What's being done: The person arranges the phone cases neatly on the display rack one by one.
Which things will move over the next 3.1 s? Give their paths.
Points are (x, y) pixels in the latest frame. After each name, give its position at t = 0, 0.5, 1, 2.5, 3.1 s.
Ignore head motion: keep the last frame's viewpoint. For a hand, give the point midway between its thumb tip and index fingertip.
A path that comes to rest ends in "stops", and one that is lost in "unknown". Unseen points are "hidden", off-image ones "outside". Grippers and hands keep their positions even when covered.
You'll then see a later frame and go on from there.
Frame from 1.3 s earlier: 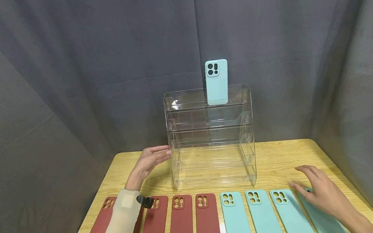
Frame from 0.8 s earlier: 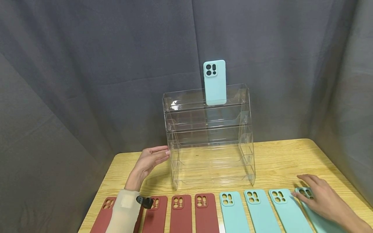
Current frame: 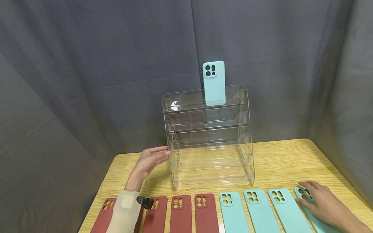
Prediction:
light blue phone case: (316, 212) (316, 213) (315, 212) (302, 191) (286, 172)
right hand: (290, 187) (291, 190) (291, 190) (280, 167) (268, 151)

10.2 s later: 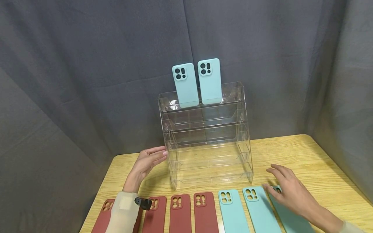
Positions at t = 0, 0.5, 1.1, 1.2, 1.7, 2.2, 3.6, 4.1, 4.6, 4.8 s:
light blue phone case: (288, 212) (287, 211) (288, 211) (288, 210) (288, 210) (287, 209) (270, 177) (252, 150) (235, 116) (228, 107)
right hand: (261, 175) (265, 187) (265, 189) (266, 188) (265, 188) (264, 187) (253, 151) (241, 129) (227, 98) (221, 91)

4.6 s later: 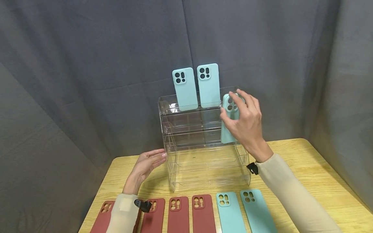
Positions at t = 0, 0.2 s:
light blue phone case: (231, 118) (226, 110)
right hand: (225, 102) (219, 94)

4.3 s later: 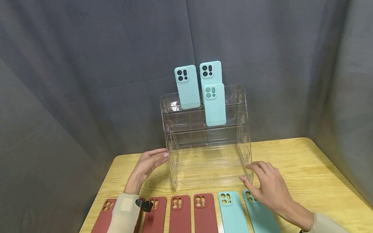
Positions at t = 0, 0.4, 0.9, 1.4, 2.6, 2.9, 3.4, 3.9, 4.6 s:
light blue phone case: (261, 213) (261, 213) (260, 213) (260, 213) (260, 213) (259, 212) (250, 208) (234, 188) (212, 135)
right hand: (241, 170) (239, 189) (242, 195) (241, 194) (242, 194) (241, 192) (234, 185) (220, 166) (204, 117)

